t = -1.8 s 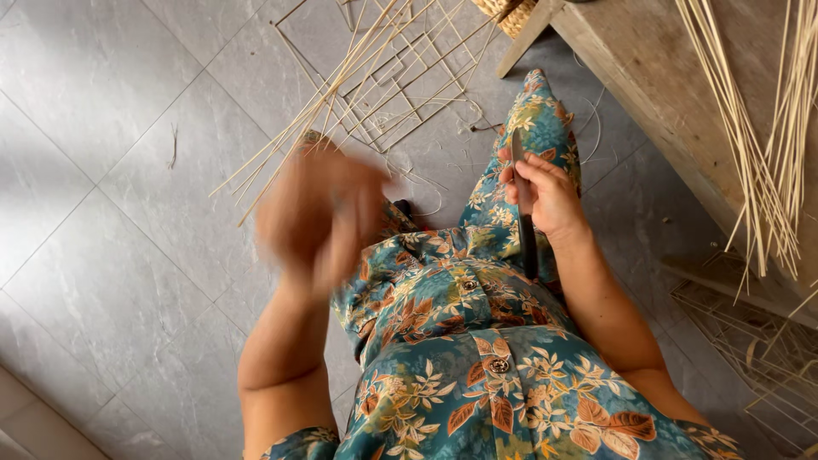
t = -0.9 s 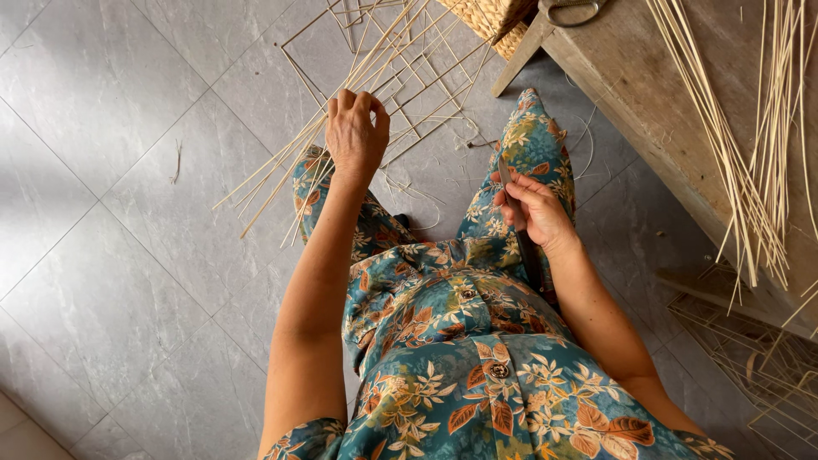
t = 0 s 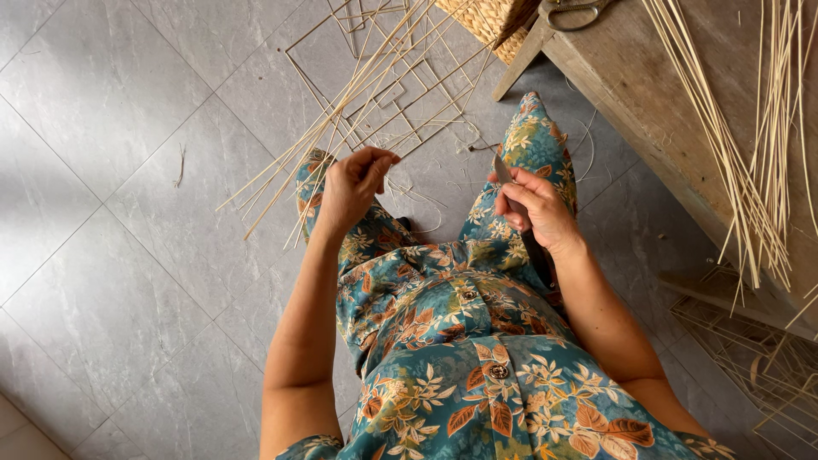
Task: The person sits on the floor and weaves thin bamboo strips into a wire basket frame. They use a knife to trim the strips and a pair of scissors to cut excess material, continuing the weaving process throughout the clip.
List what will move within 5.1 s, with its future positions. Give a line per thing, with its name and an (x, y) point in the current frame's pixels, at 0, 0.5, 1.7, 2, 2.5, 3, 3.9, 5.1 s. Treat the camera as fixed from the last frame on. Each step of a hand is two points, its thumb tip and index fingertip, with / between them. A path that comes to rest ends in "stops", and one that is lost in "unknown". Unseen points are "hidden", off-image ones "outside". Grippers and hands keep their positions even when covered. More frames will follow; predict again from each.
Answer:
black-handled knife: (521, 220) (507, 199) (515, 215) (634, 155) (501, 217) (653, 161) (654, 158) (501, 229)
thin bamboo strip: (428, 134) (488, 144) (477, 169) (473, 175) (478, 161) (470, 166) (476, 161) (487, 176)
left hand: (389, 159)/(394, 160) (394, 203)/(400, 202) (427, 207)/(433, 203) (381, 225)/(388, 222) (435, 189)/(442, 183) (347, 210)/(357, 208) (351, 206)/(360, 204) (417, 200)/(426, 193)
right hand: (506, 185)/(490, 176) (486, 160)/(473, 143) (497, 173)/(487, 158) (643, 108)/(640, 98) (479, 179)/(467, 160) (669, 90)/(668, 66) (683, 91)/(683, 76) (484, 190)/(467, 164)

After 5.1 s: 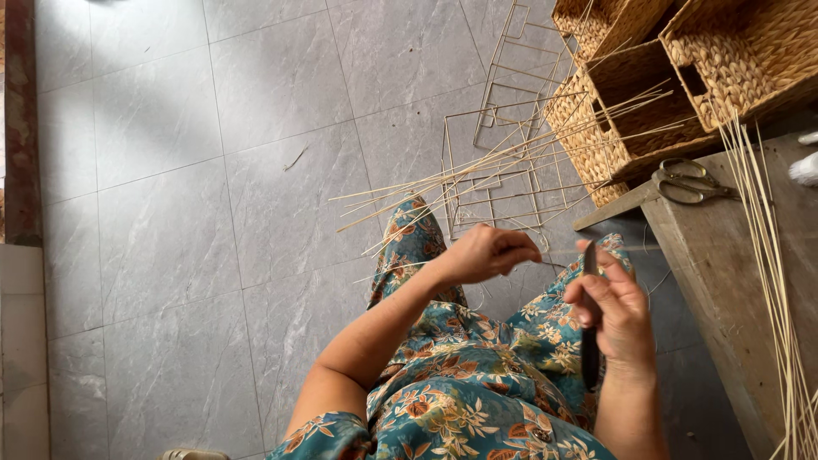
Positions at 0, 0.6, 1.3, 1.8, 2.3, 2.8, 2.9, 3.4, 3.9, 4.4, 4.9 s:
black-handled knife: (589, 317) (581, 313) (597, 320) (588, 312) (616, 309) (622, 304) (624, 307) (650, 300) (641, 289) (632, 311) (629, 305)
thin bamboo strip: (601, 268) (613, 257) (610, 246) (616, 255) (615, 252) (610, 252) (611, 252) (621, 247) (666, 239) (649, 231) (683, 246)
left hand: (533, 256)/(539, 256) (523, 259)/(525, 259) (534, 254)/(539, 253) (522, 259)/(525, 258) (511, 261)/(514, 261) (503, 259)/(507, 256) (501, 257)/(503, 256) (494, 252)/(499, 251) (549, 250)/(556, 238) (582, 243)/(590, 239) (608, 252)/(616, 236)
right hand: (592, 278)/(585, 251) (580, 273)/(573, 254) (601, 283)/(596, 252) (584, 270)/(577, 251) (622, 267)/(615, 248) (630, 263)/(627, 244) (641, 261)/(640, 244) (664, 260)/(665, 242) (640, 254)/(632, 238) (629, 284)/(632, 230) (643, 279)/(635, 232)

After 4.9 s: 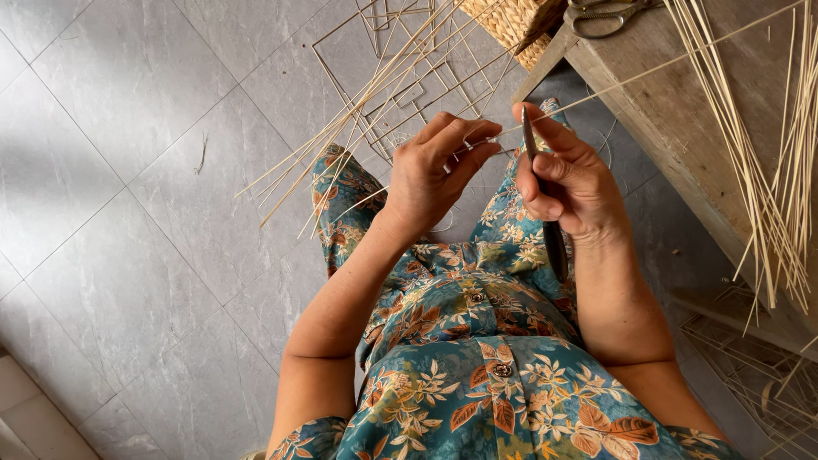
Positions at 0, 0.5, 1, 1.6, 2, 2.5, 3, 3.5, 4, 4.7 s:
black-handled knife: (543, 193) (536, 196) (533, 197) (555, 217) (558, 221) (557, 220) (560, 217) (553, 212) (545, 218) (530, 227)
thin bamboo strip: (569, 106) (589, 102) (599, 47) (638, 69) (656, 81) (677, 83) (664, 73) (671, 47) (639, 27) outside
left hand: (497, 149)/(497, 128) (492, 124)/(487, 113) (489, 122)/(485, 116) (524, 132)/(518, 129) (541, 128)/(533, 123) (548, 141)/(543, 136) (537, 114)/(536, 115) (533, 110)/(529, 103) (544, 103)/(538, 98) (549, 55)/(542, 44)
right hand: (546, 160)/(521, 111) (531, 158)/(507, 115) (534, 159)/(512, 118) (568, 175)/(549, 122) (573, 177)/(552, 125) (570, 176)/(556, 127) (575, 174)/(552, 121) (567, 172)/(547, 122) (556, 173)/(537, 124) (529, 187)/(498, 138)

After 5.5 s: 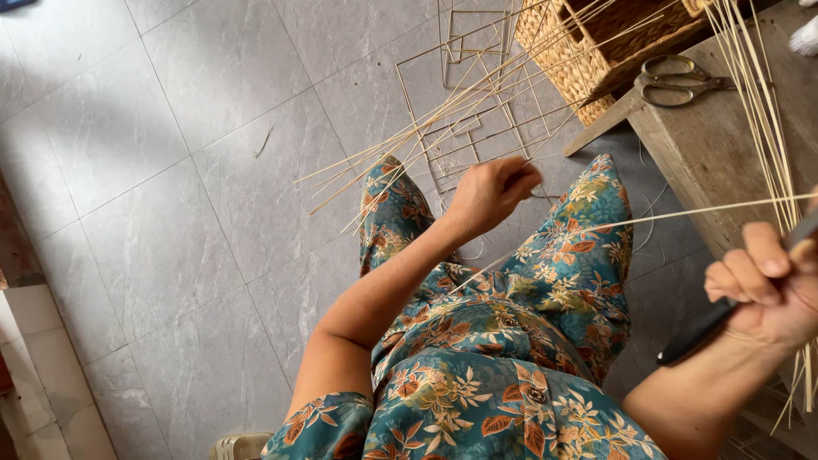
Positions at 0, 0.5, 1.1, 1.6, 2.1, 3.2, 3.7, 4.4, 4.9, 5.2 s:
black-handled knife: (748, 287) (725, 311) (672, 270) (598, 305) (612, 236) (658, 238) (645, 242) (665, 254) (725, 271) (616, 266)
thin bamboo strip: (716, 208) (736, 223) (728, 187) (588, 91) (613, 171) (639, 192) (629, 170) (620, 192) (485, 164) (547, 101)
left hand: (537, 180)/(533, 178) (577, 279)/(594, 253) (616, 231)/(628, 225) (539, 133)/(561, 116) (567, 202)/(593, 186) (512, 206)/(522, 196) (501, 212)/(510, 206) (478, 215)/(482, 211) (434, 191)/(444, 188) (506, 138)/(517, 137)
right hand: (808, 249)/(793, 255) outside/(808, 294) (713, 246)/(722, 195) (600, 256)/(568, 220) (630, 201)/(624, 161) (667, 209)/(666, 179) (648, 207)/(656, 165) (699, 221)/(680, 170) outside/(814, 189) (589, 218)/(576, 197)

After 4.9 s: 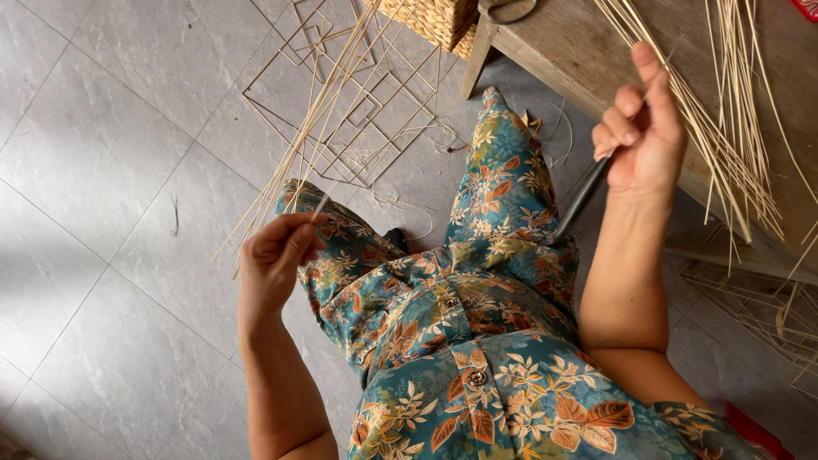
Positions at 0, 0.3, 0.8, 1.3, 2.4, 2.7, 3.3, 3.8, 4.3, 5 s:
black-handled knife: (603, 161) (501, 211) (469, 227) (458, 230) (605, 112) (646, 65) (558, 139) (481, 218) (600, 126) (693, 53)
thin bamboo strip: (345, 172) (328, 106) (409, 105) (397, 35) (570, 69) (581, 77) (374, 10) outside (607, 62) (722, 42)
left hand: (310, 223)/(321, 214) (313, 162)/(323, 154) (413, 119)/(420, 106) (396, 42)/(404, 29) (442, 197)/(451, 212) (443, 210)/(452, 223) (329, 30)/(350, 26) outside outside (274, 125)/(274, 117)
right hand: (666, 72)/(638, 48) (454, 181)/(437, 164) (426, 202)/(417, 199) (415, 210)/(415, 215) (564, 122)/(686, 5) (613, 68)/(681, 3) (558, 83)/(550, 37) (439, 185)/(414, 153) (599, 53)/(603, 95) (677, 58)/(696, 64)

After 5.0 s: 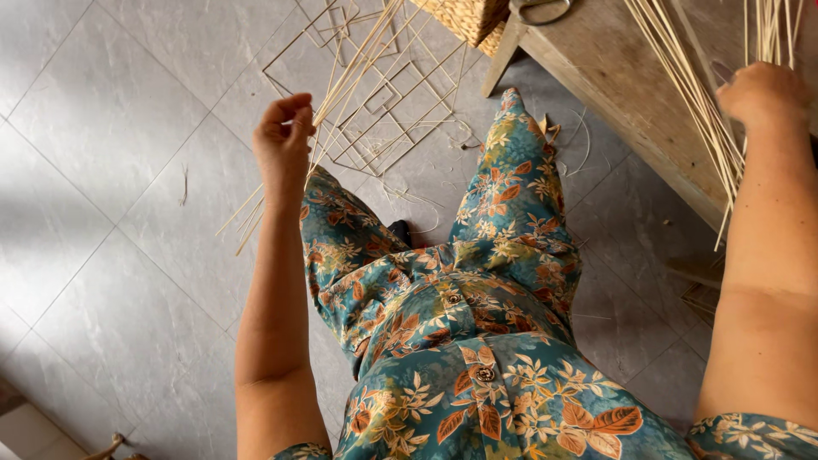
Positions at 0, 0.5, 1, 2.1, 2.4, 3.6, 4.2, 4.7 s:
black-handled knife: (735, 84) (591, 198) (531, 227) (500, 194) (512, 193) (627, 162) (494, 229) (626, 153)
thin bamboo strip: hidden hidden hidden (468, 157) (462, 142) (453, 184) (476, 171) (499, 164)
left hand: (307, 108)/(308, 100) (363, 122)/(355, 114) (371, 112)/(363, 114) (387, 228)/(393, 227) (381, 217)/(388, 212) (347, 239)/(356, 240) (417, 223)/(425, 221) (362, 241)/(371, 240)
right hand: (718, 87)/(735, 96) (582, 133)/(561, 147) (529, 179)/(515, 179) (480, 154)/(464, 139) (504, 151)/(496, 106) (652, 96)/(649, 78) (473, 194)/(457, 180) (649, 86)/(645, 72)

